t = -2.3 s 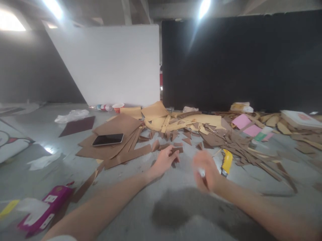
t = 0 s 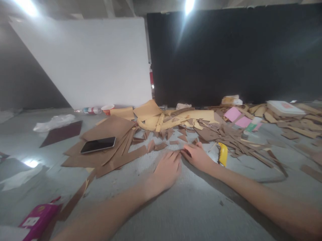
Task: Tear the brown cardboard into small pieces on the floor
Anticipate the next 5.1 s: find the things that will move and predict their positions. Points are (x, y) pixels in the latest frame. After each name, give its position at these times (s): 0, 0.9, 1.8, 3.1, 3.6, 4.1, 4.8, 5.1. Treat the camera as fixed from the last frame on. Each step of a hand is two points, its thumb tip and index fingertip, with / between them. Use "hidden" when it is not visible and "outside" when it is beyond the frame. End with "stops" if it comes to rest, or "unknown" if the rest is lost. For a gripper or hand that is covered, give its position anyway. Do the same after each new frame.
right hand: (182, 151)/(185, 155) (185, 154)/(191, 163) (187, 147)/(190, 157) (184, 152)/(185, 151) (185, 152)/(186, 152) (183, 153)/(186, 151) stops

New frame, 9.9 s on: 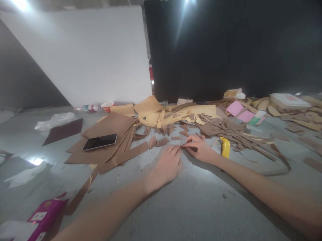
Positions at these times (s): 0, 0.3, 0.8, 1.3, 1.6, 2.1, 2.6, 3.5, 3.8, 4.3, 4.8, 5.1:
right hand: (187, 147)/(182, 149) (186, 148)/(182, 149) (187, 150)/(182, 151) (189, 150)/(183, 152) (189, 150)/(184, 152) (188, 150)/(183, 150) (190, 150)/(183, 151) (192, 148)/(189, 154) (192, 148)/(183, 148) (193, 150)/(184, 151) stops

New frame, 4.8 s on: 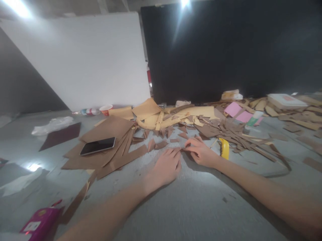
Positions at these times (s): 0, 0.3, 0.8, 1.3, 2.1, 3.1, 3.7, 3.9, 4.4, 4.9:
right hand: (192, 151)/(183, 153) (193, 151)/(185, 153) (193, 151)/(184, 154) (191, 151)/(185, 155) (191, 152)/(185, 155) (191, 152)/(186, 157) (192, 150)/(187, 154) (192, 151)/(189, 157) stops

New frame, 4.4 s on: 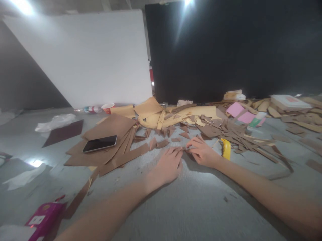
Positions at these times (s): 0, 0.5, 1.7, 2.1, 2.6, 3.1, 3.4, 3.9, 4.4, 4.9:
right hand: (192, 150)/(190, 157) (192, 151)/(191, 158) (185, 155)/(185, 154) (186, 154)/(185, 155) (186, 155)/(186, 156) (187, 153)/(187, 155) (188, 152)/(188, 154) (188, 151)/(188, 152) stops

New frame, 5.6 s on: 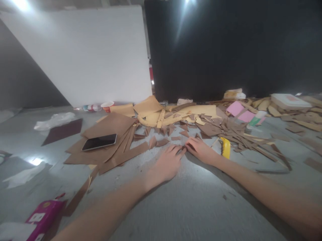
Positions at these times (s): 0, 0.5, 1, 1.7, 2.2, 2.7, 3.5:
left hand: (179, 159)/(187, 150) (180, 160)/(187, 150) (179, 160)/(186, 150) (179, 159)/(186, 150) (179, 160)/(188, 150) (179, 155)/(186, 151) (178, 154)/(180, 154)
right hand: (186, 146)/(187, 149) (191, 148)/(194, 156) (190, 149)/(195, 156) (190, 148)/(195, 156) (189, 148)/(195, 156) (187, 148)/(193, 156) (183, 154)/(182, 154)

